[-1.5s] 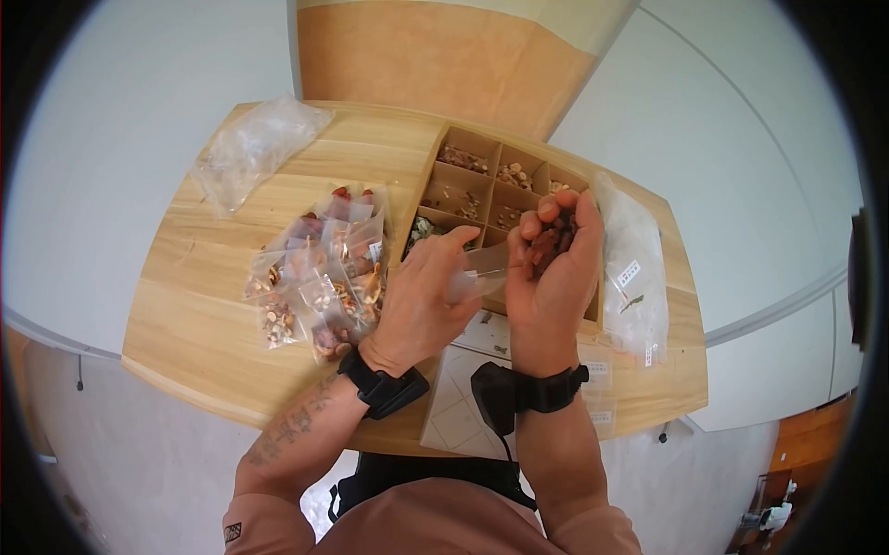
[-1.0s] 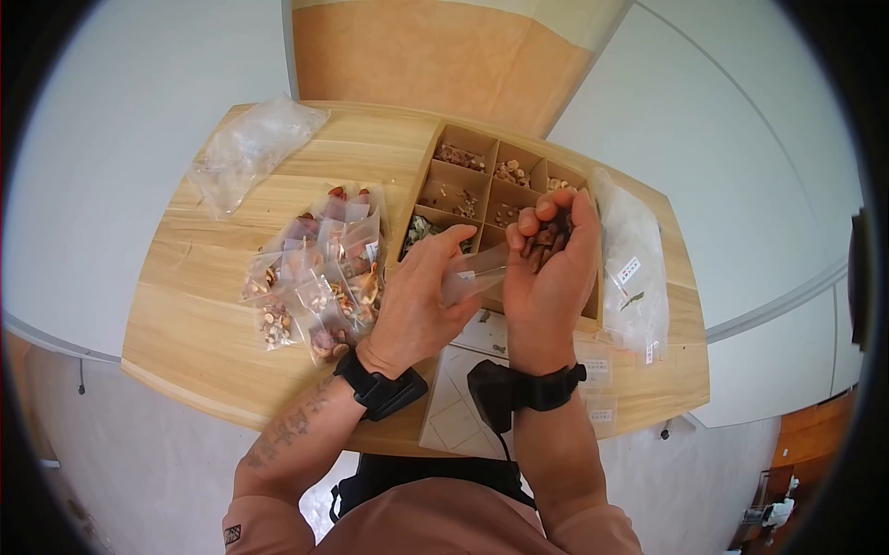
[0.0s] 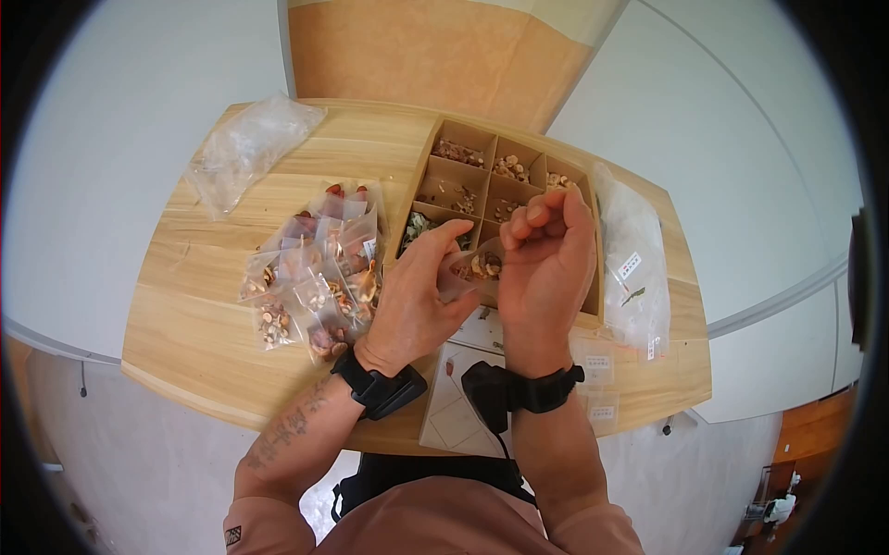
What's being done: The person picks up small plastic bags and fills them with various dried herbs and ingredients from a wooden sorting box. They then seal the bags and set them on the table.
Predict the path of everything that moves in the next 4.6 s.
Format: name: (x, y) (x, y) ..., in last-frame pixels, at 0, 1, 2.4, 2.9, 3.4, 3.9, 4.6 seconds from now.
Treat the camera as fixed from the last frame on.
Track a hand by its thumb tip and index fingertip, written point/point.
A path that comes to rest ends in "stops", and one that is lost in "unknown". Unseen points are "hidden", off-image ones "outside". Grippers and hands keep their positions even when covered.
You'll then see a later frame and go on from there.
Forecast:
small clear plastic bag: (469, 271) (465, 259) (456, 259) (492, 254) (469, 277) (296, 240) (309, 237)
left hand: (465, 291)/(464, 222) (466, 282)/(451, 216) (472, 285)/(448, 198) (486, 299)/(469, 208) (459, 277)/(461, 253) (301, 214)/(305, 226) (326, 228)/(328, 222)
right hand: (579, 193)/(552, 204) (534, 230)/(526, 214) (481, 239)/(475, 223) (507, 213)/(502, 198) (477, 246)/(475, 235) (539, 276)/(532, 265) (646, 376)/(641, 373)

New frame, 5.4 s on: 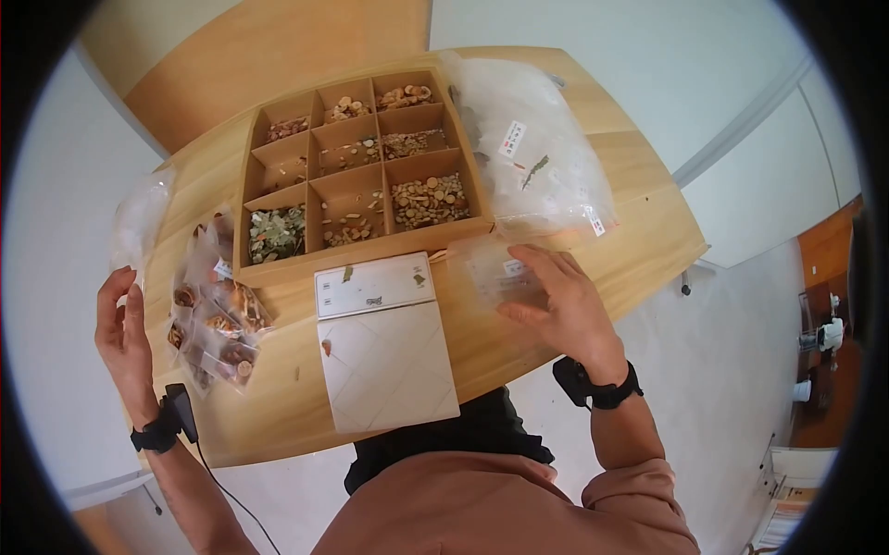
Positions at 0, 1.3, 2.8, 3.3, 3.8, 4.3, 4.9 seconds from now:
small clear plastic bag: (503, 272) (499, 249) (351, 259) (347, 285) (319, 277) (304, 270) (283, 257)
left hand: (130, 287)/(129, 273) (356, 315)/(355, 271) (340, 308)/(290, 218) (334, 303)/(296, 213) (323, 290)/(280, 212) (307, 268)/(265, 216) (279, 273)/(231, 215)
right hand: (509, 310)/(516, 254) (520, 259)/(515, 253) (335, 250)/(327, 245) (323, 287)/(316, 271) (293, 275)/(301, 258) (285, 263)/(285, 239) (268, 238)/(265, 226)

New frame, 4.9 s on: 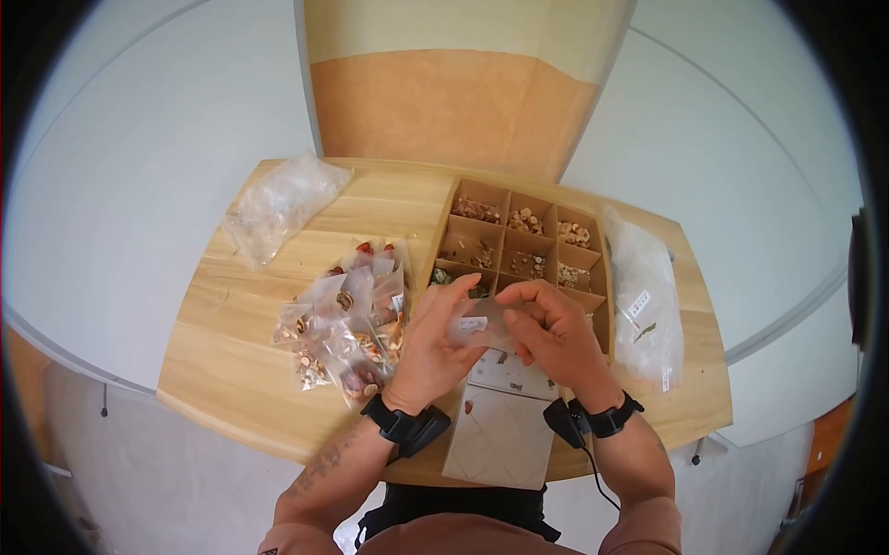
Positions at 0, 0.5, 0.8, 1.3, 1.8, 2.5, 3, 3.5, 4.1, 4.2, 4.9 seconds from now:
small clear plastic bag: (479, 325) (479, 313) (476, 314) (477, 311) (476, 310) (475, 308) stops
handful of dried brown slices: hidden hidden hidden hidden hidden hidden (465, 210) (501, 175) (498, 195) (497, 196) (560, 223)
left hand: (478, 337)/(476, 278) (478, 327)/(469, 274) (476, 328)/(466, 273) (475, 325)/(461, 271) stops
right hand: (510, 315)/(504, 303) (528, 246)/(514, 256) (509, 191)/(500, 199) (460, 209)/(468, 201) (454, 214)/(457, 210) (449, 208)/(455, 211) (457, 194)/(462, 202) (496, 151)/(490, 160) (492, 172)/(488, 176) (492, 174)/(486, 177) (573, 177)/(560, 190)

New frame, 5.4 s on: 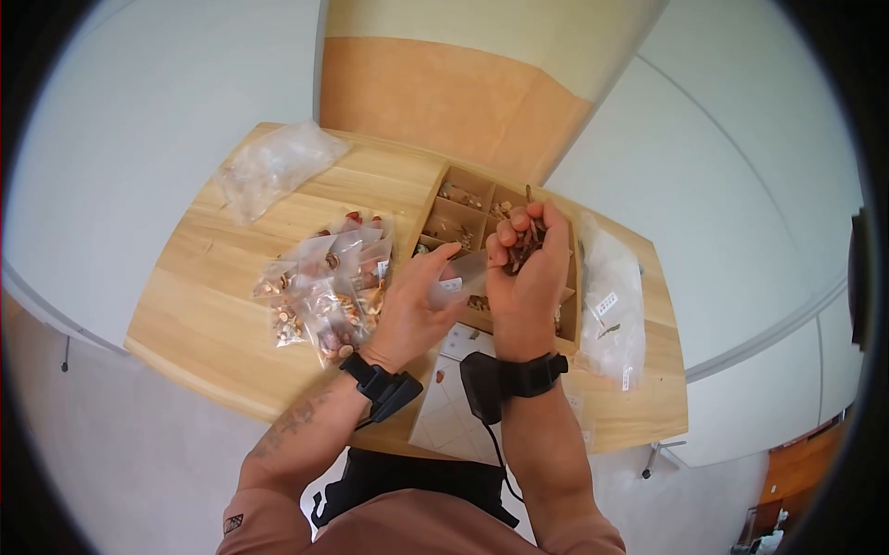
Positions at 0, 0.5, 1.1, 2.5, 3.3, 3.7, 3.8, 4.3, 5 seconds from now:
handful of dried brown slices: (525, 244) (518, 246) (518, 242) (450, 285) hidden hidden hidden hidden hidden
right hand: (553, 202)/(535, 214) (546, 205)/(529, 218) (545, 209)/(522, 222) (525, 221)/(505, 247) (511, 256)/(503, 285) (502, 254)/(490, 255) (488, 266)/(478, 260) (499, 211)/(494, 207) (457, 197)/(456, 196)

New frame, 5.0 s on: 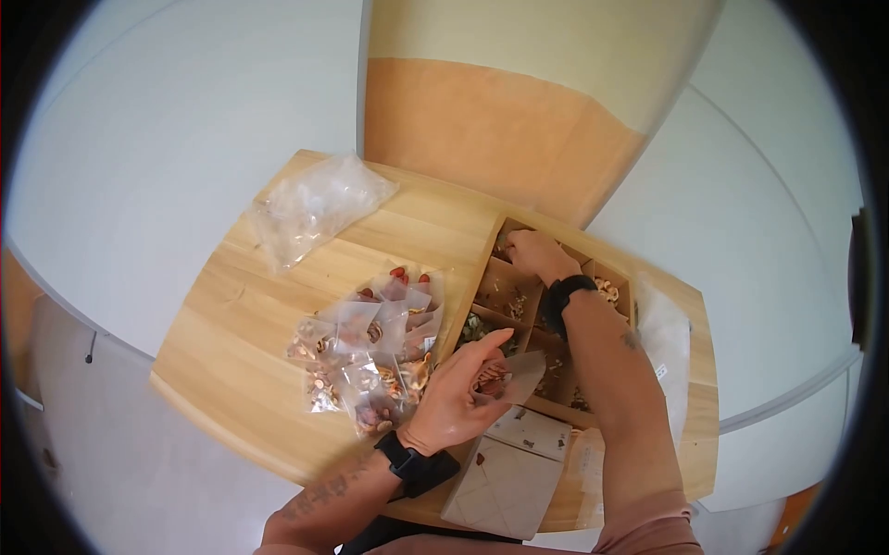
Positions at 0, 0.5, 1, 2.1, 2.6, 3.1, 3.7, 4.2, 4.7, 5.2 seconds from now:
handful of dried brown slices: hidden hidden hidden hidden (573, 233) (609, 310) (597, 390) (575, 399) (586, 397) (585, 402)
left hand: (503, 395)/(507, 329) (504, 392)/(508, 329) (506, 390)/(508, 328) (505, 390)/(507, 326) (504, 397)/(507, 329) (508, 395)/(510, 335) (514, 387)/(513, 337) (512, 386)/(513, 337) (512, 396)/(514, 342) (511, 396)/(517, 345)
right hand: (511, 252)/(510, 249) (492, 253)/(494, 251) (490, 247)/(491, 249) (501, 232)/(502, 244) (578, 202)/(569, 213) (620, 270)/(608, 273) (631, 317)/(609, 327) (626, 319)/(602, 327) (619, 330)/(596, 341) (619, 335)/(596, 347)

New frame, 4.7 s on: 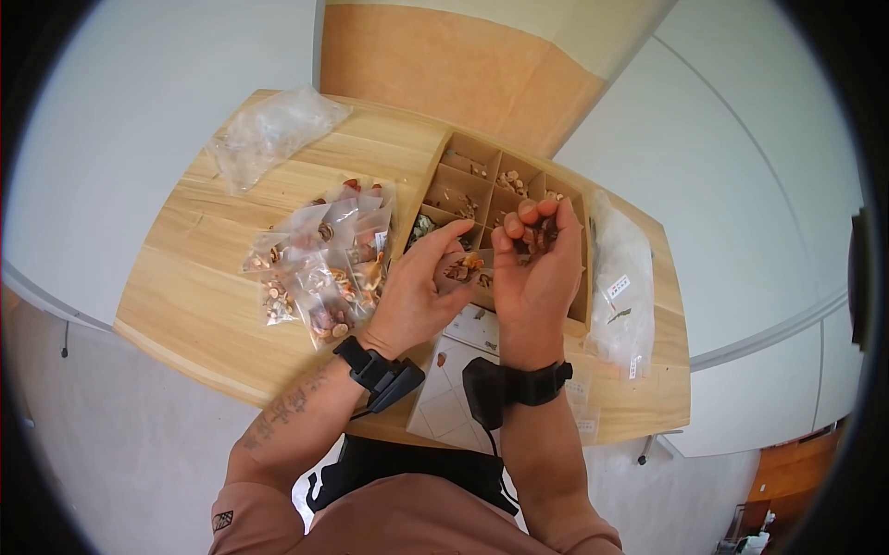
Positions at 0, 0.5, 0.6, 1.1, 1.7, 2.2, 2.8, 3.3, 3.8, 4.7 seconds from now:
small clear plastic bag: (463, 268) (463, 268) (463, 268) (467, 263) (465, 260) (459, 257) (459, 253) (466, 257) (469, 258) (490, 280)
handful of dried brown slices: (536, 239) (536, 244) (536, 244) (563, 227) (524, 157) (459, 158) stops
left hand: (467, 286)/(464, 224) (466, 284)/(467, 227) (466, 285)/(467, 228) (471, 275)/(466, 226) (468, 273)/(464, 226) (464, 269)/(457, 216) (454, 276)/(451, 211) (479, 291)/(468, 207) (476, 287)/(461, 206) (491, 317)/(493, 248)
right hand: (569, 203)/(547, 212) (570, 208)/(547, 218) (570, 207)/(548, 217) (592, 195)/(573, 205) (538, 139)/(525, 144) (515, 116)/(493, 121) (481, 248)/(473, 228) (497, 236)/(480, 211) (501, 239)/(490, 213) (527, 248)/(516, 223)

